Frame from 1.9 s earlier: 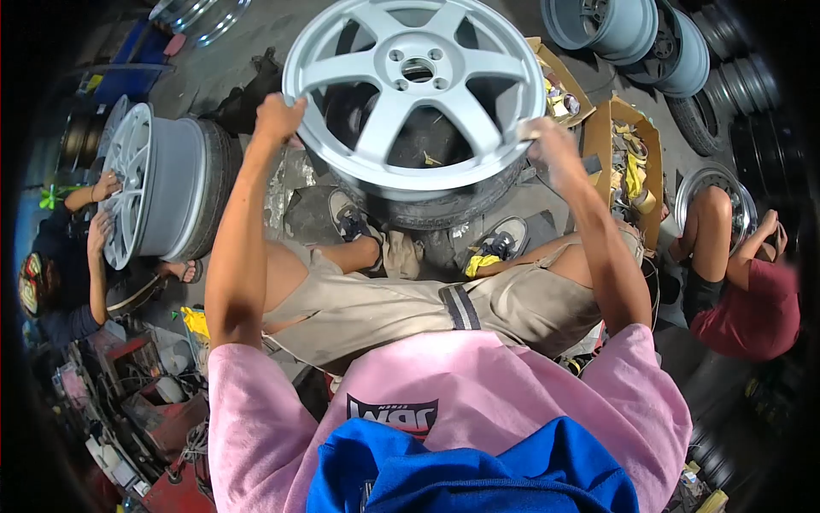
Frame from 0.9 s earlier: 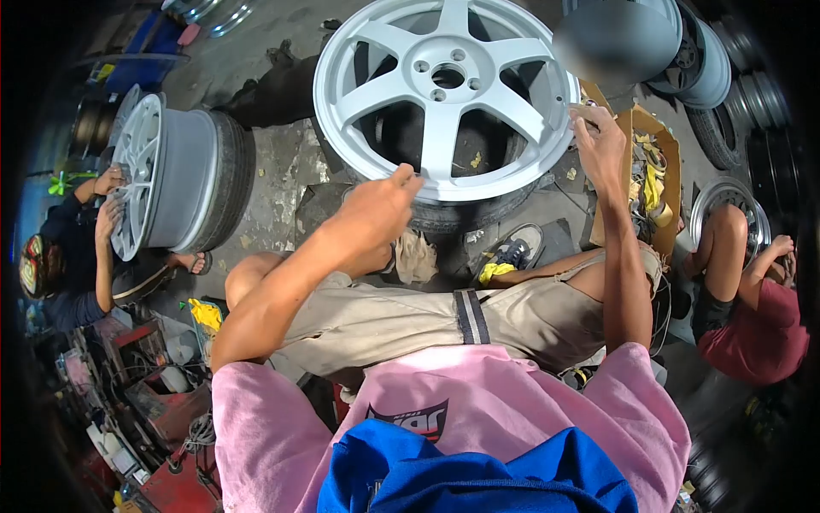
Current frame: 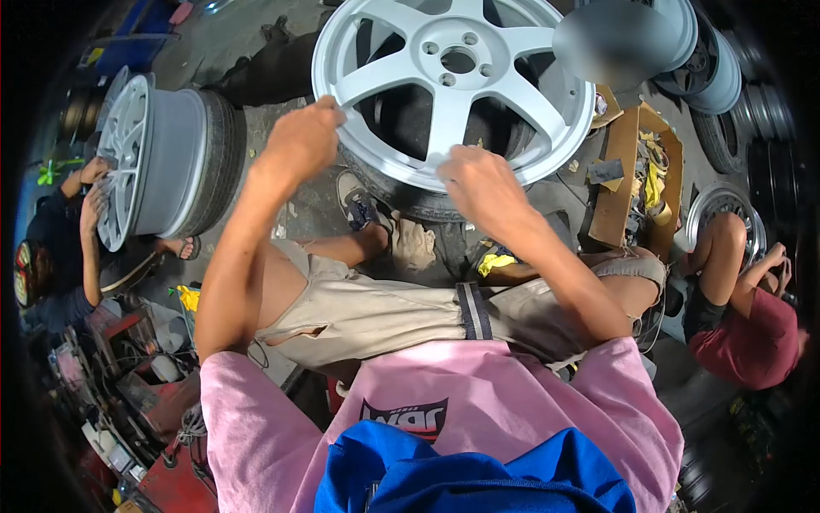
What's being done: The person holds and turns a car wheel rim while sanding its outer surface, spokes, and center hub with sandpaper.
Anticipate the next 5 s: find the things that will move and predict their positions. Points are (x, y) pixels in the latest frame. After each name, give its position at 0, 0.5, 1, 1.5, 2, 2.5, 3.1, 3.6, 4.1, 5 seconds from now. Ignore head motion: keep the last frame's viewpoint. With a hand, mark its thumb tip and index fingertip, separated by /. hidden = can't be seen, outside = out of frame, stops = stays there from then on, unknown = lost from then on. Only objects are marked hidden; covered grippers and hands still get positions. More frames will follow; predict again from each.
pale grey six-spoke wheel rim: (455, 72) (430, 73) (427, 74) (421, 72) (424, 71) (432, 69) (447, 72) (453, 72) (456, 71) (458, 66)
small piece of sandpaper: (442, 167) (401, 160) (327, 94) (330, 94) (333, 97) (404, 156) (558, 131) (465, 172) (616, 102) (596, 98)
left hand: (324, 136)/(336, 125) (258, 118)/(272, 101) (249, 121)/(260, 105) (244, 120)/(256, 106) (253, 124)/(266, 112) (320, 133)/(334, 120) (390, 179)/(397, 172) (339, 107)/(344, 108) (333, 58)/(317, 61) (326, 15)/(310, 19)
right hand: (450, 180)/(442, 174) (409, 165)/(408, 156) (329, 100)/(337, 104) (334, 98)/(336, 98) (330, 96)/(333, 96) (417, 162)/(409, 161) (570, 152)/(564, 150) (475, 177)/(464, 173) (617, 101)/(616, 92) (594, 92)/(587, 102)

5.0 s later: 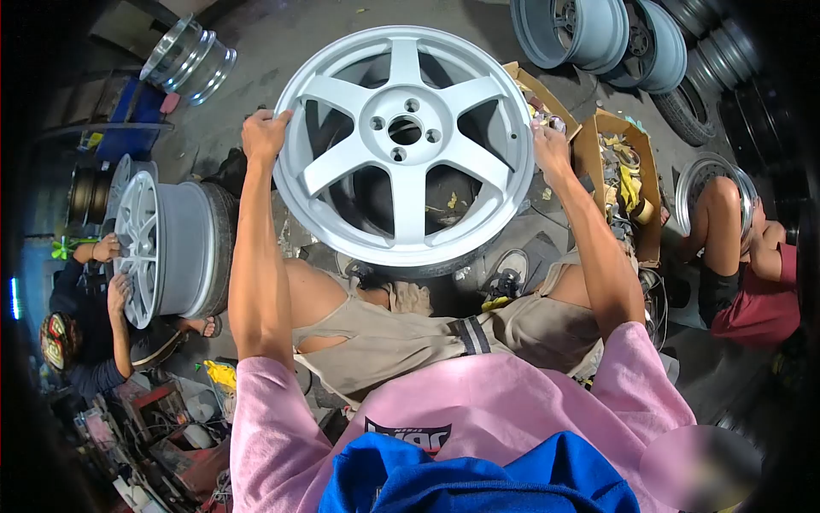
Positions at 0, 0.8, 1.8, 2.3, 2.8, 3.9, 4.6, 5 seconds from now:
pale grey six-spoke wheel rim: (405, 139) (393, 171) (398, 161) (403, 155) (407, 154) (373, 158) (372, 159) (382, 158)
small piece of sandpaper: (537, 127) (525, 181) (440, 261) (470, 221) (452, 240) (404, 140) (415, 135) (393, 149)
left hand: (289, 116)/(278, 120) (351, 101)/(345, 98) (291, 115)/(299, 137) (289, 106)/(294, 129) (305, 80)/(294, 90) (338, 85)/(361, 74) (284, 110)/(288, 107) (295, 114)/(282, 106)
right hand: (532, 122)/(531, 133) (522, 182)/(525, 182) (442, 265)/(445, 265) (466, 209)/(470, 209) (454, 233)/(452, 237) (419, 147)/(418, 140) (415, 144)/(414, 137) (393, 141)/(400, 135)

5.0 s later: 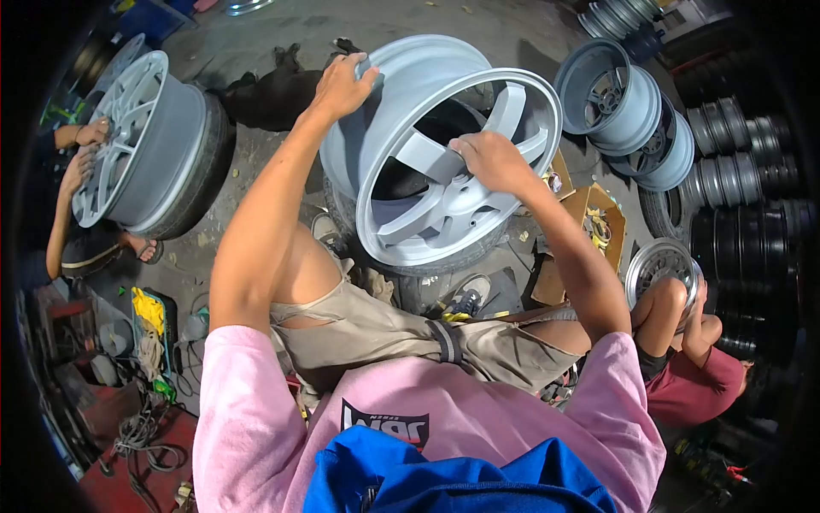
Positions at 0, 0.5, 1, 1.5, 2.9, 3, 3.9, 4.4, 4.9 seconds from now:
pale grey six-spoke wheel rim: (439, 151) (434, 147) (441, 150) (450, 149) (454, 152) (454, 152) (457, 154) (460, 153) (445, 151)
small piece of sandpaper: (457, 149) (471, 147) (483, 140) (443, 138) (427, 123) (430, 131) (459, 152) (489, 138) (501, 96)
left hand: (378, 69)/(362, 54) (366, 75)/(350, 66) (360, 69)/(344, 74) (359, 67)/(344, 81) (366, 69)/(351, 84) (366, 68)/(352, 83) (386, 51)/(379, 50) (477, 190)/(467, 179) (452, 198)/(453, 164)
right hand: (465, 143)/(466, 140) (480, 137)/(475, 159) (495, 130)/(476, 149) (447, 160)/(437, 143) (427, 132)/(432, 143) (436, 139)/(430, 145) (461, 178)/(457, 152) (508, 156)/(493, 130) (519, 130)/(503, 97)

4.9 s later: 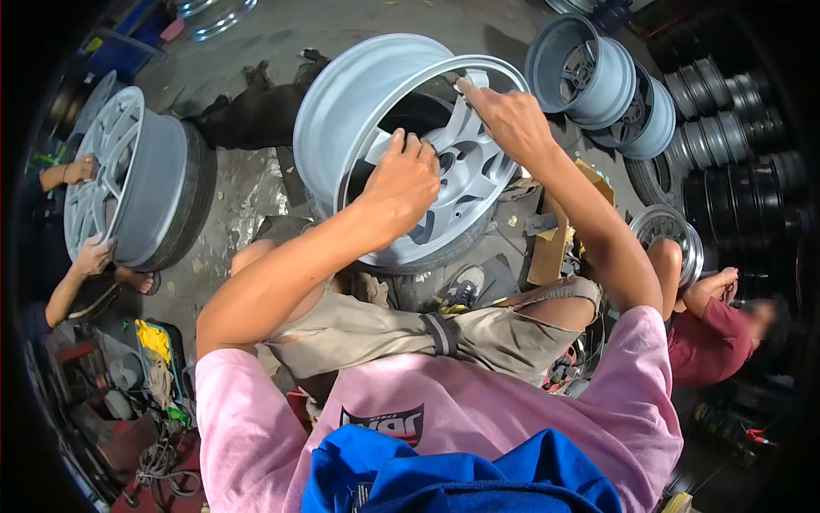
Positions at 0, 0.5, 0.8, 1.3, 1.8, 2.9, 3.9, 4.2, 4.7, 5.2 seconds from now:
small piece of sandpaper: (461, 85) (454, 118) (450, 123) (444, 115) (433, 142) (461, 116) (439, 147) (461, 83) (416, 141) (448, 155)
left hand: (426, 192)/(422, 159) (423, 171)/(410, 154) (401, 101)/(386, 98) (360, 72)/(349, 76) (400, 89)/(389, 68) (389, 107)/(397, 77) (387, 110)/(387, 83) (392, 108)/(391, 82) (397, 104)/(393, 80) (375, 141)/(331, 149)
right hand: (484, 116)/(463, 85) (480, 136)/(459, 113) (476, 131)/(451, 110) (455, 132)/(448, 117) (444, 149)/(435, 136) (494, 131)/(458, 110) (452, 169)/(440, 147) (492, 109)/(461, 76) (418, 149)/(409, 134) (464, 176)/(451, 151)

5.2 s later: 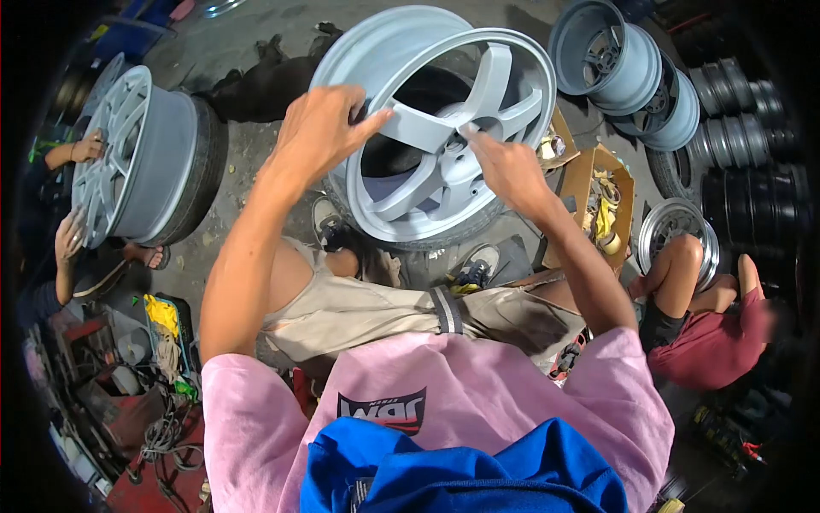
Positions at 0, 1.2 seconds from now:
small piece of sandpaper: (466, 130) (437, 213)
left hand: (388, 111)/(341, 119) (444, 51)/(431, 32)
right hand: (482, 152)/(470, 125) (446, 207)/(436, 213)

